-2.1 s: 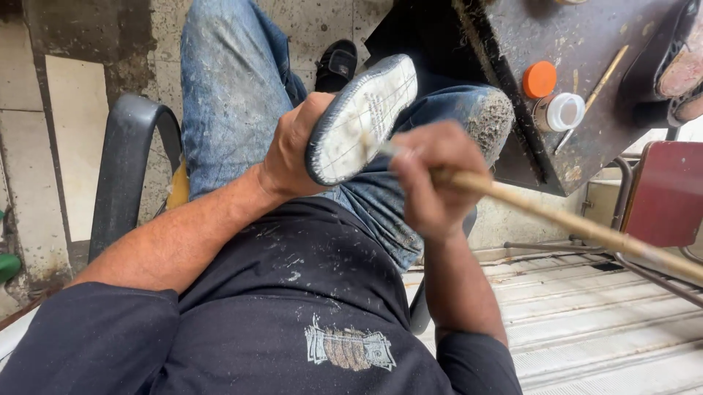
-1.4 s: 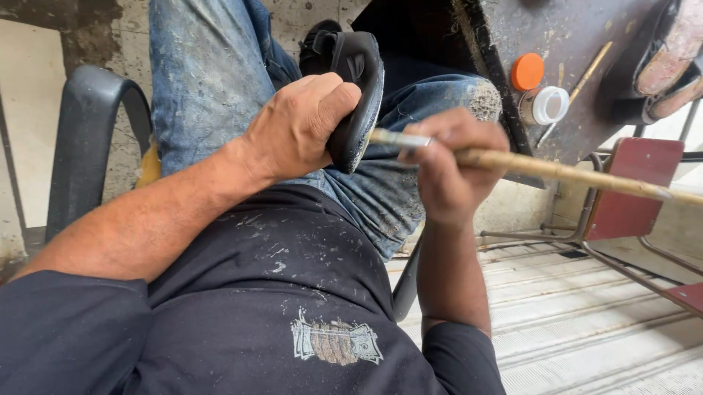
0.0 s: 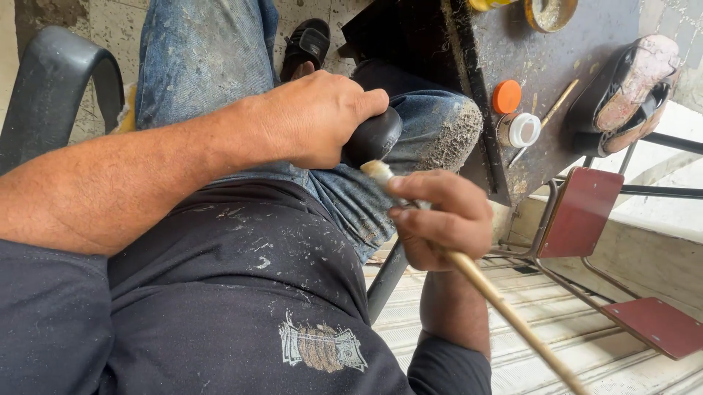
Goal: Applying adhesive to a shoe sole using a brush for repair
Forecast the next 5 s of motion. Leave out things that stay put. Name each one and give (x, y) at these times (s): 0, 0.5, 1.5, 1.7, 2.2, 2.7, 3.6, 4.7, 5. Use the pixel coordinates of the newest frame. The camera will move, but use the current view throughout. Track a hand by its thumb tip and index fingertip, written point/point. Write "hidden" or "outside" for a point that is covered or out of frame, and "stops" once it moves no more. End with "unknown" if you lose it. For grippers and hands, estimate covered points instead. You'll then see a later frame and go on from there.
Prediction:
long wooden glue brush: (483, 285) (575, 201) (657, 180) (635, 195) (608, 224) (584, 214) (596, 219) (569, 217) (550, 259)
black shoe upper with white stitched underside: (371, 126) (381, 123) (438, 145) (427, 150) (421, 148) (415, 148) (413, 144) (417, 139) (426, 140)
left hand: (331, 140)/(368, 122) (341, 127)/(379, 110) (446, 110)/(469, 102) (437, 117)/(444, 102) (435, 111)/(434, 107) (321, 216)/(364, 138) (357, 168)/(382, 123) (364, 164)/(384, 121) (375, 169)/(392, 120)
right hand: (397, 212)/(401, 221) (463, 135)/(480, 139) (550, 136)/(561, 137) (559, 147)/(572, 149) (512, 179)/(509, 178) (488, 152)/(498, 161) (523, 155)/(533, 162) (437, 172)/(460, 179) (397, 207)/(421, 207)

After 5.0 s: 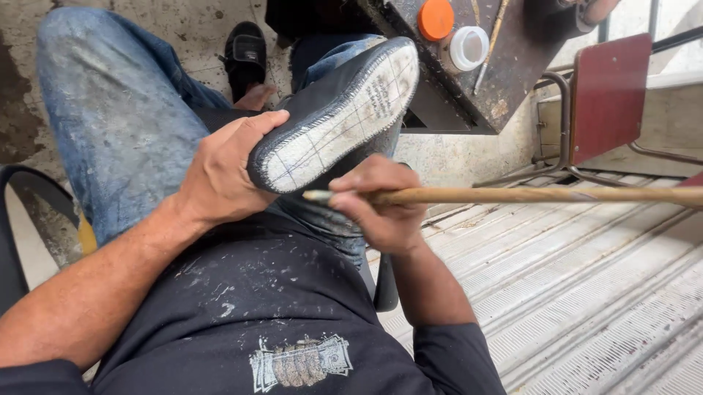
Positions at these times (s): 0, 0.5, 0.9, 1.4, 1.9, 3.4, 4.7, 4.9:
long wooden glue brush: (511, 195) (635, 51) (633, 59) (553, 139) (485, 136) (528, 231) (563, 198) (576, 160)
black shoe upper with white stitched underside: (335, 115) (317, 101) (255, 72) (272, 72) (279, 72) (318, 103) (337, 133) (335, 132)
left hand: (296, 168)/(288, 112) (287, 163)/(261, 91) (242, 125)/(193, 60) (268, 125)/(246, 67) (229, 125)/(260, 92) (302, 146)/(276, 97) (304, 180)/(287, 143) (293, 174)/(278, 142)
right hand: (328, 201)/(350, 191) (491, 50)/(501, 42) (508, 44)/(525, 36) (512, 126)/(492, 106) (361, 112)/(377, 102) (378, 147)/(399, 158) (431, 120)/(448, 136) (459, 101)/(478, 106)

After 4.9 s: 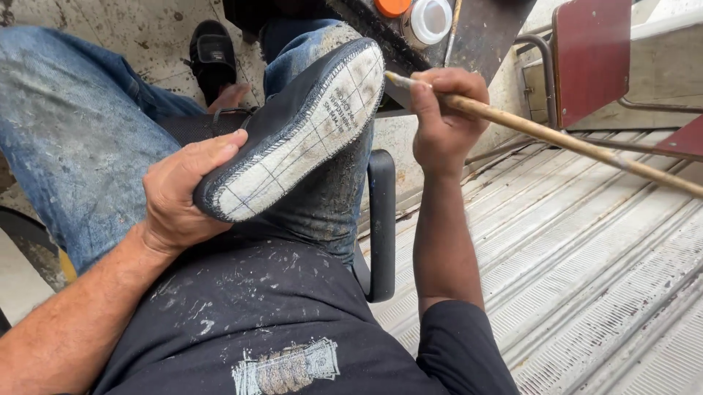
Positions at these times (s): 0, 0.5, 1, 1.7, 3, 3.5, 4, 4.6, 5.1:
long wooden glue brush: (544, 133) (559, 86) (447, 181) (426, 73) hidden hidden (311, 81) (453, 97) (648, 26)
black shoe upper with white stitched underside: (294, 132) (296, 133) (290, 128) outside outside outside outside hidden hidden
black rubber sole with white insert: hidden hidden hidden hidden outside outside outside (49, 16) (224, 122)
left hand: (255, 181)/(232, 150) (260, 180)/(241, 150) (261, 184)/(238, 143) outside outside outside outside (58, 136)/outside (204, 216)/(119, 104)
right hand: (418, 83)/(438, 87) (412, 36)/(430, 45) (288, 200)/(316, 189) (337, 119)/(338, 105) unknown

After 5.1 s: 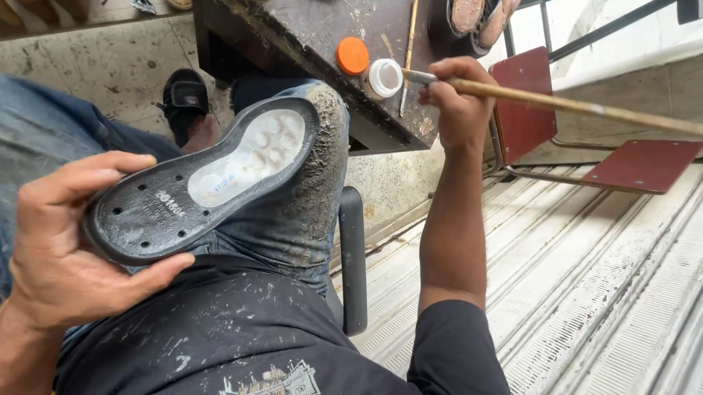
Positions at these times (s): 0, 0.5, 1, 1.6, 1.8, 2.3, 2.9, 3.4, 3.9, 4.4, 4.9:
long wooden glue brush: (549, 102) (510, 56) (499, 84) (436, 176) (429, 193) (416, 211) (387, 223) (392, 228) (487, 165) (501, 72) (476, 116)
black rubber sole with white insert: (209, 181) (215, 191) (236, 196) (234, 201) (233, 200) (235, 201) (242, 198) (244, 196) (238, 196) (239, 193) (240, 189)
left hand: (186, 269)/(113, 172) (198, 272)/(139, 167) (221, 286)/(182, 170) (229, 281)/(184, 178) (229, 280)/(186, 180) (229, 276)/(187, 185) (238, 272)/(191, 187) (237, 268)/(195, 186) (228, 272)/(190, 181) (226, 275)/(179, 171) (225, 267)/(180, 170)
right hand: (434, 84)/(432, 74) (402, 74)/(403, 65) (420, 67)/(434, 65) (317, 144)/(330, 137) (325, 135)/(331, 136) (321, 135)/(328, 138) (340, 128)/(348, 132) (303, 142)/(311, 145) (417, 93)/(422, 96) (399, 74)/(404, 70) (436, 76)/(436, 97)

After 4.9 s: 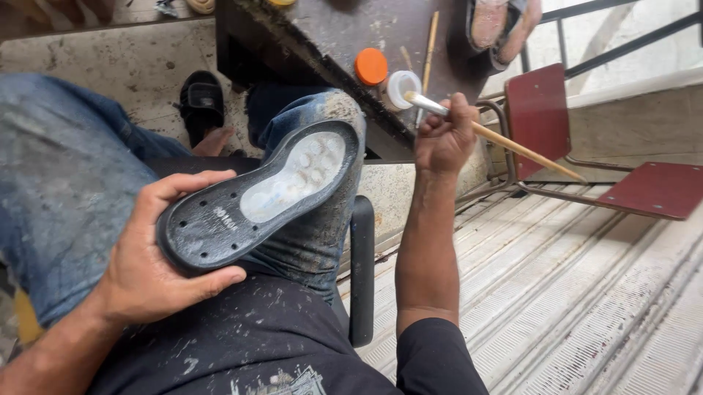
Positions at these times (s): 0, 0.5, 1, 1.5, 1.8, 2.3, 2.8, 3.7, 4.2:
long wooden glue brush: (494, 137) (438, 189) (444, 203) (435, 211) (436, 209) (442, 239) (441, 219) (489, 205) (522, 85)
black rubber sole with white insert: (260, 200) (255, 198) (257, 199) (256, 201) (249, 197) (255, 196) (257, 196) (254, 197) (269, 179)
left hand: (241, 278)/(204, 179) (236, 273)/(199, 180) (236, 268)/(200, 181) (231, 266)/(197, 180) (229, 262)/(195, 176) (232, 264)/(196, 177) (233, 263)/(199, 179) (234, 267)/(197, 173) (244, 243)/(200, 155)
right hand: (456, 96)/(455, 116) (316, 180)/(326, 172) (316, 165)/(324, 165) (323, 150)/(333, 151) (335, 139)/(345, 140) (366, 138)/(376, 145) (312, 175)/(322, 172) (389, 151)/(390, 161) (419, 90)/(423, 84)

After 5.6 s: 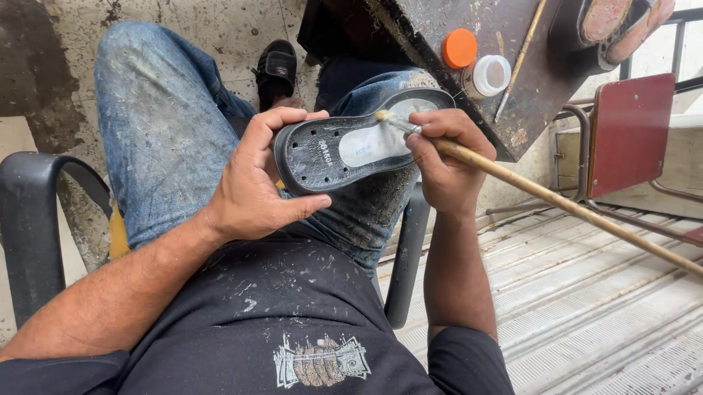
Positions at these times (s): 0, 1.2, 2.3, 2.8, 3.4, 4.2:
long wooden glue brush: (538, 191) (529, 211) (506, 224) (677, 104) (622, 105) (514, 212)
black rubber sole with white insert: (360, 144) (357, 144) (361, 146) (350, 144) (348, 139) (350, 131)
left hand: (328, 203)/(304, 116) (324, 199)/(297, 114) (335, 202)/(308, 114) (313, 194)/(297, 101) (312, 193)/(288, 97) (321, 182)/(293, 84)
right hand: (410, 134)/(424, 134) (399, 148)/(413, 146) (366, 154)/(382, 148) (530, 80)/(536, 70) (542, 77)/(560, 75) (379, 131)/(395, 131)

